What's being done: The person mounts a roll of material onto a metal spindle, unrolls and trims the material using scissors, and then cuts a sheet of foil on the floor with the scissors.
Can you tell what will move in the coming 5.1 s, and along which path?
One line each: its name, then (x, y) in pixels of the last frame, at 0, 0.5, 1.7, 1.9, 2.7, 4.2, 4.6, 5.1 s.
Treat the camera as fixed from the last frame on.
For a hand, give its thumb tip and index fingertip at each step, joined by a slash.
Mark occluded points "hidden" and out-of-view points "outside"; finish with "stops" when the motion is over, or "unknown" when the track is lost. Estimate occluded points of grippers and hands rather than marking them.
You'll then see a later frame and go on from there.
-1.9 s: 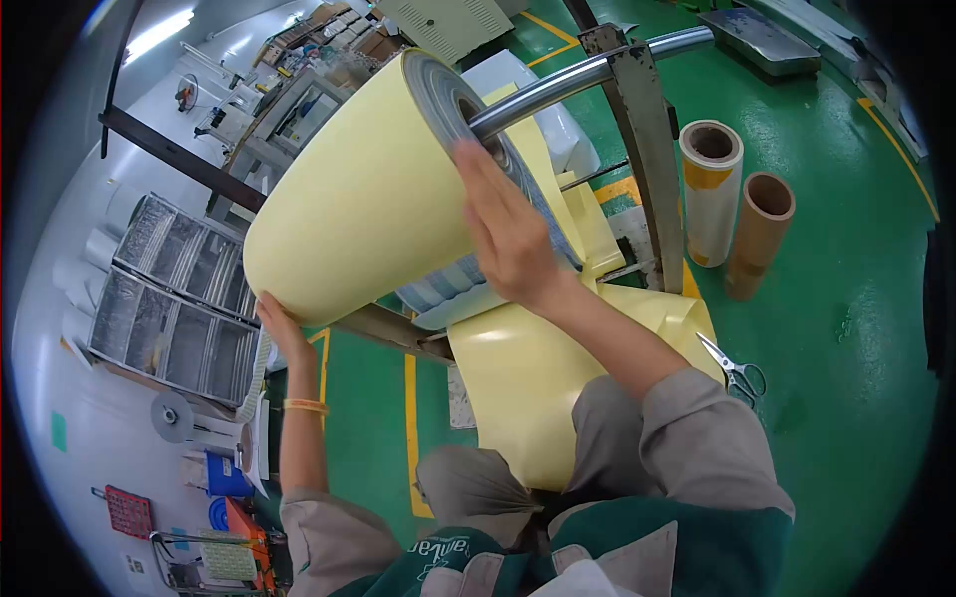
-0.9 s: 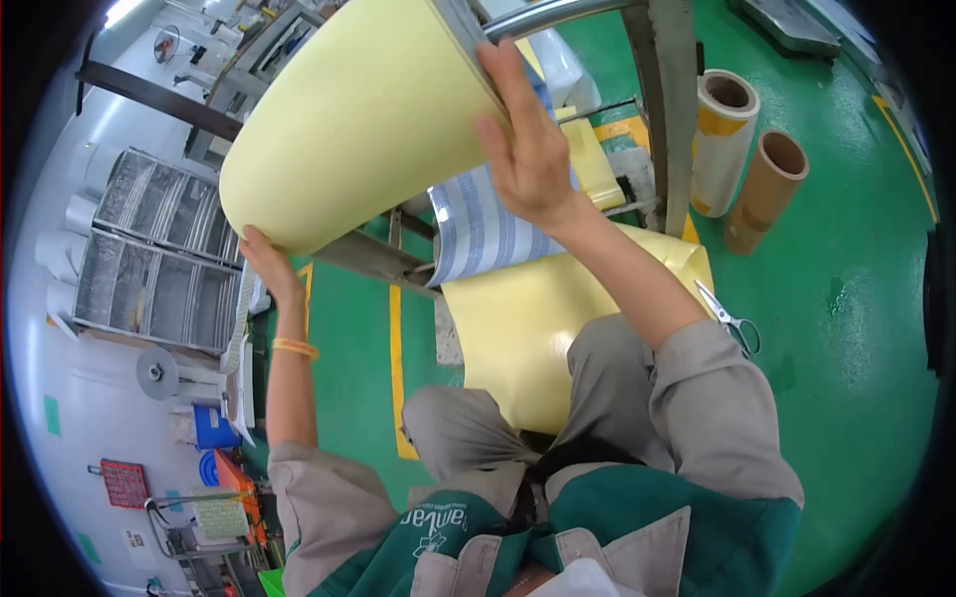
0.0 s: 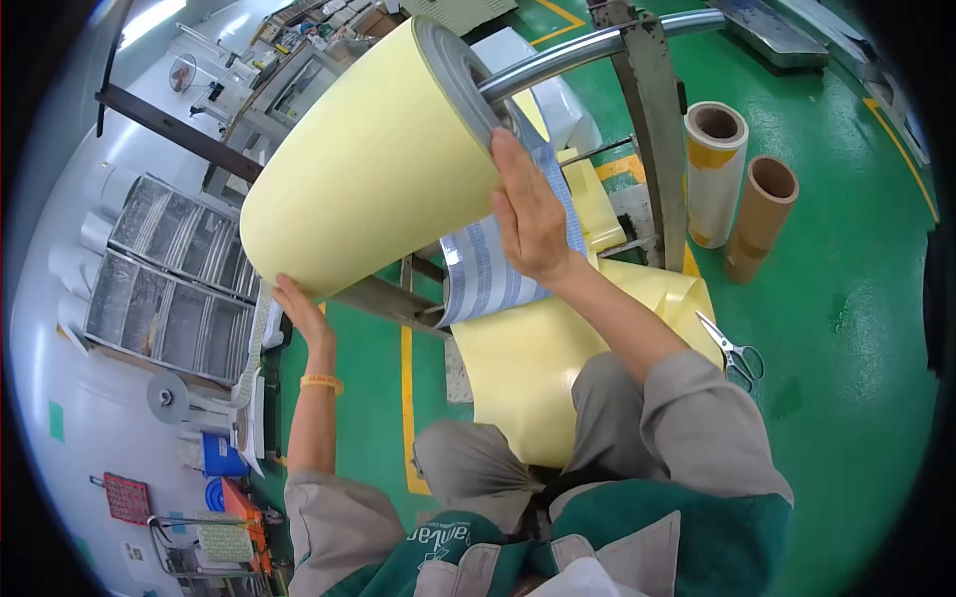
large yellow roll of material: (373, 157) (383, 159) (357, 224) (366, 225) (359, 231) (422, 227) (448, 194) (457, 182)
left hand: (270, 276)/(270, 273) (279, 281)/(278, 272) (247, 237)/(258, 245) (296, 288)/(297, 282) (254, 250)/(261, 254) (416, 277)/(421, 271) (415, 299)/(421, 294) (431, 312)/(434, 305)
right hand: (480, 188)/(485, 133) (471, 182)/(477, 127) (411, 128)/(403, 79) (479, 194)/(467, 156) (430, 134)/(428, 89) (477, 138)/(480, 114) (719, 370)/(721, 349) (743, 369)/(743, 350)

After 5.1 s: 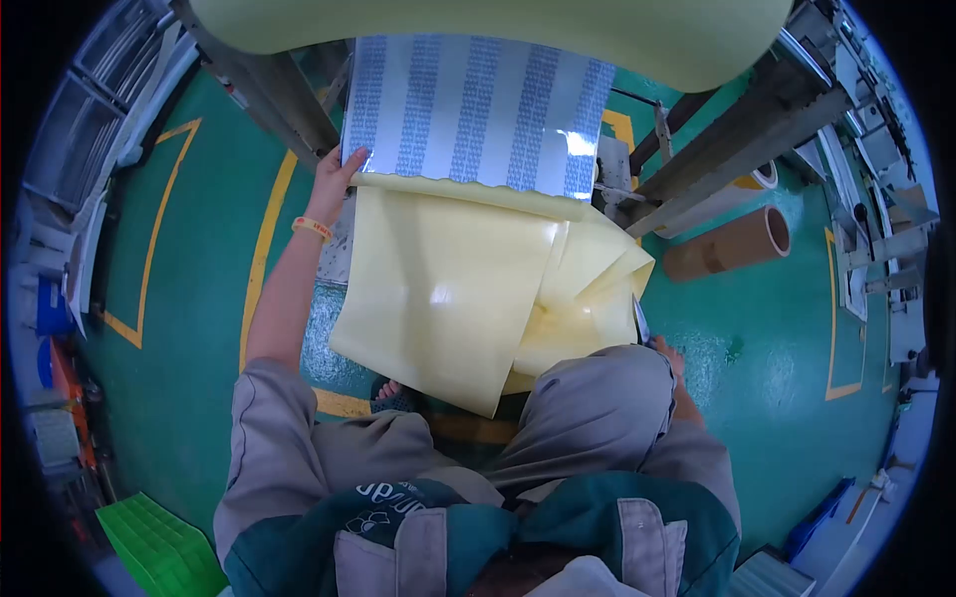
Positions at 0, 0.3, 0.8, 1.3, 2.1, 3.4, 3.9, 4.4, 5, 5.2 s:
large yellow roll of material: (500, 18) (635, 27) (673, 9) outside outside outside outside outside outside (565, 29)
metal scissors: (644, 328) (663, 337) (604, 233) (577, 226) (527, 208) (513, 249) hidden hidden hidden hidden
left hand: (363, 150)/(367, 143) (362, 161)/(366, 155) (362, 172)/(367, 165) (360, 173)/(366, 166) (366, 176)/(371, 165) (383, 179)/(386, 176) (380, 193)/(383, 190) (346, 138)/(355, 133) (304, 12)/outside (281, 24)/(303, 8)
right hand: (653, 358)/(657, 340) (657, 371)/(665, 343) (607, 273)/(597, 228) (573, 255)/(576, 227) (504, 235)/(502, 195) (503, 276)/(514, 241) unknown

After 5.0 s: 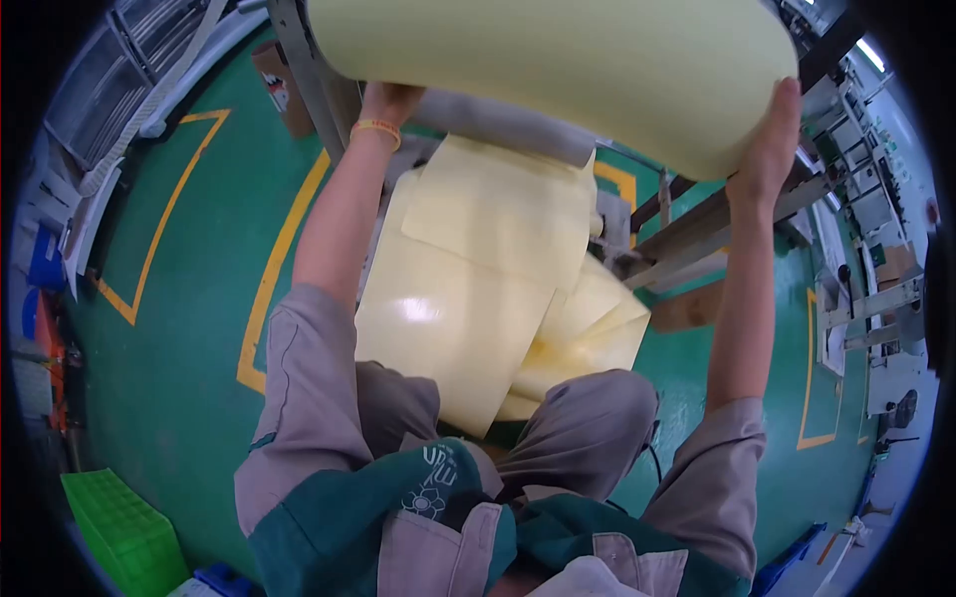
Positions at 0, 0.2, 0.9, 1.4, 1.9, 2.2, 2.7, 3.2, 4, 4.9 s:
large yellow roll of material: (560, 67) (612, 111) (406, 49) (495, 92) (452, 117) (413, 107) (411, 99) (462, 50) (385, 3) (394, 83)
left hand: (382, 43)/(406, 35) (356, 47)/(379, 37) (398, 31)/(411, 35) (247, 64)/(246, 77) outside outside outside (795, 9)/outside (789, 36)/(745, 3) (770, 72)/outside
right hand: (790, 86)/(767, 64) (788, 106)/(775, 83) (777, 166)/(758, 115) (771, 94)/(764, 91) (778, 17)/(789, 35) (780, 17)/(793, 32) (783, 44)/(797, 60) (809, 46)/(806, 61) (639, 400)/(640, 384) unknown

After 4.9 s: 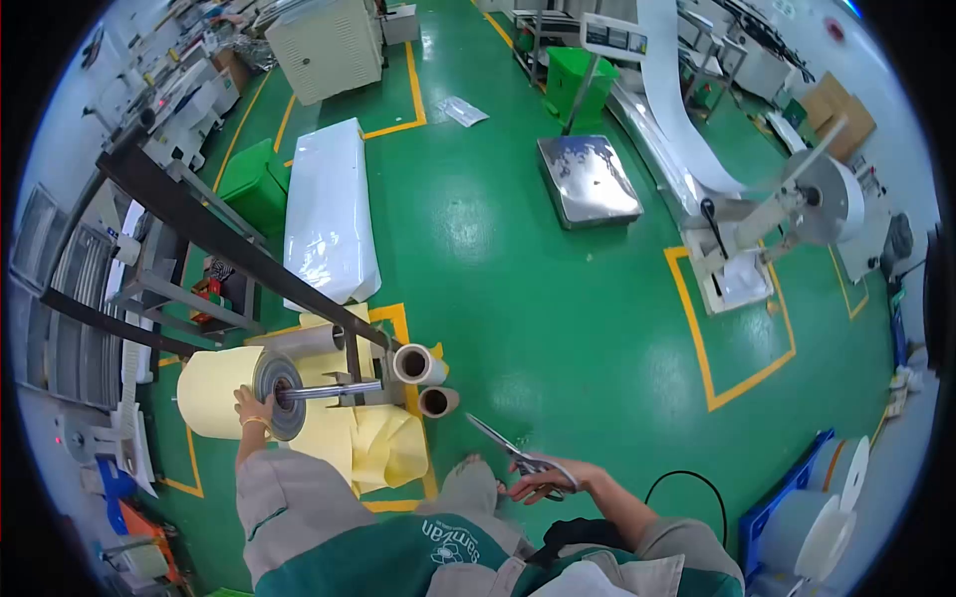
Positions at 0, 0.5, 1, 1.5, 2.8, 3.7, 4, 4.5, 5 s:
large yellow roll of material: (236, 393) (241, 413) (248, 418) stops
metal scissors: (523, 460) (643, 187) (567, 54) (496, 65) (464, 117) (462, 124) (462, 122) (460, 111) (445, 122)
foil sheet with blue handwriting: (462, 110) (462, 110) (462, 110) (462, 110) (453, 115) (434, 123) (429, 132) (420, 129) (420, 129)
left hand: (270, 399)/(241, 385) (325, 364)/(305, 369) (428, 162)/(420, 169) (417, 105)/(417, 109) (446, 123)/(445, 127) (434, 131)/(433, 136) (411, 141)/(408, 146) (438, 132)/(442, 135) (433, 130)/(440, 138)
right hand: (523, 479)/(515, 474) (668, 214)/(650, 219) (563, 65)/(569, 69) (493, 69)/(499, 72) (460, 120)/(463, 123) (461, 123)/(462, 133) (461, 120)/(463, 130) (457, 115)/(460, 117) (443, 127)/(445, 128)

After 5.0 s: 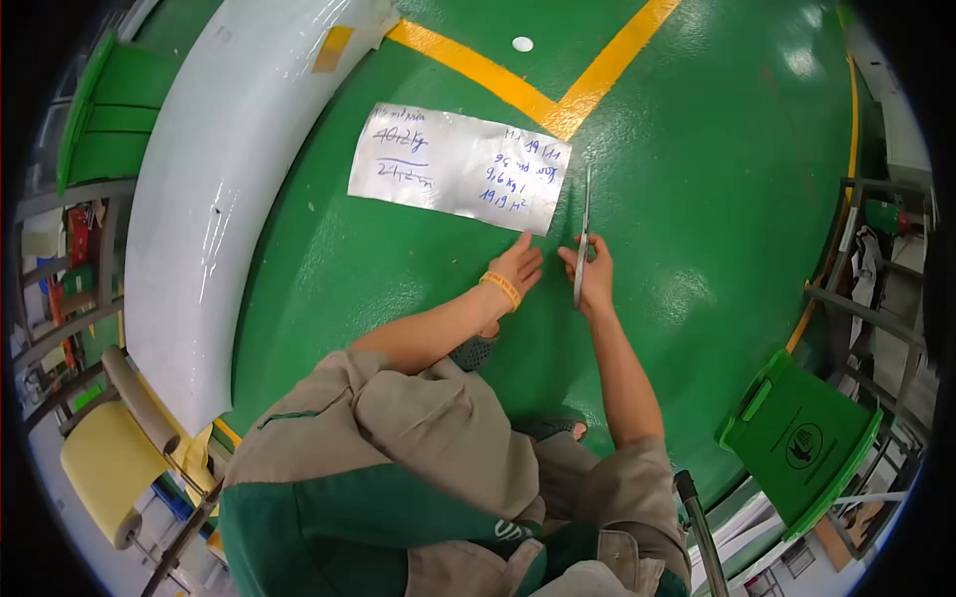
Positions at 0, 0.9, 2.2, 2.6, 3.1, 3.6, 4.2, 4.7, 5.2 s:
metal scissors: (583, 243) (571, 286) (584, 307) (590, 309) (586, 299) (591, 297) (583, 303) (572, 283) (574, 287)
foil sheet with blue handwriting: (460, 167) (452, 174) (537, 220) (548, 224) (552, 225) (558, 240) (556, 253) (572, 271) (617, 283)
left hand: (525, 232)/(531, 248) (496, 240)/(495, 237) (545, 312)/(548, 314) (556, 320)/(557, 319) (552, 324)/(559, 321) (553, 325)/(557, 320) (545, 287)/(544, 279) (545, 310)/(547, 303) (544, 333)/(546, 329)
right hand: (562, 249)/(570, 243) (563, 298)/(559, 287) (582, 313)/(577, 331) (599, 299)/(570, 327) (592, 301)/(574, 327) (594, 303)/(583, 328) (587, 310)/(573, 331) (574, 287)/(560, 303) (558, 239)/(541, 257)

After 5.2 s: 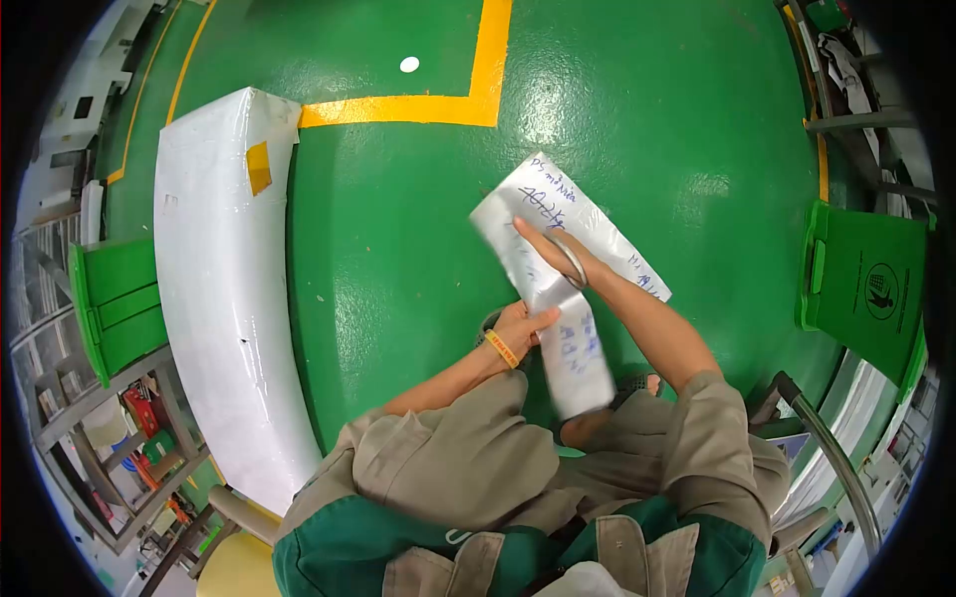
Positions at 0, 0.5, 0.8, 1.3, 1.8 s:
metal scissors: (565, 254) (671, 210) (697, 260) (717, 286) (710, 285)
foil sheet with blue handwriting: (580, 221) (580, 221) (605, 246) (616, 245) (618, 251)
narrow foil strip with blue handwriting: (550, 306) (410, 250) (396, 236) stops
left hand: (558, 312)/(562, 305) (410, 259)/(381, 268) (566, 240)/(578, 207) (575, 226)/(589, 209) (584, 208)/(582, 204)
right hand: (519, 220)/(525, 241) (656, 225)/(670, 212) (691, 284)/(707, 266) (709, 305)/(725, 294) (699, 296)/(714, 291)

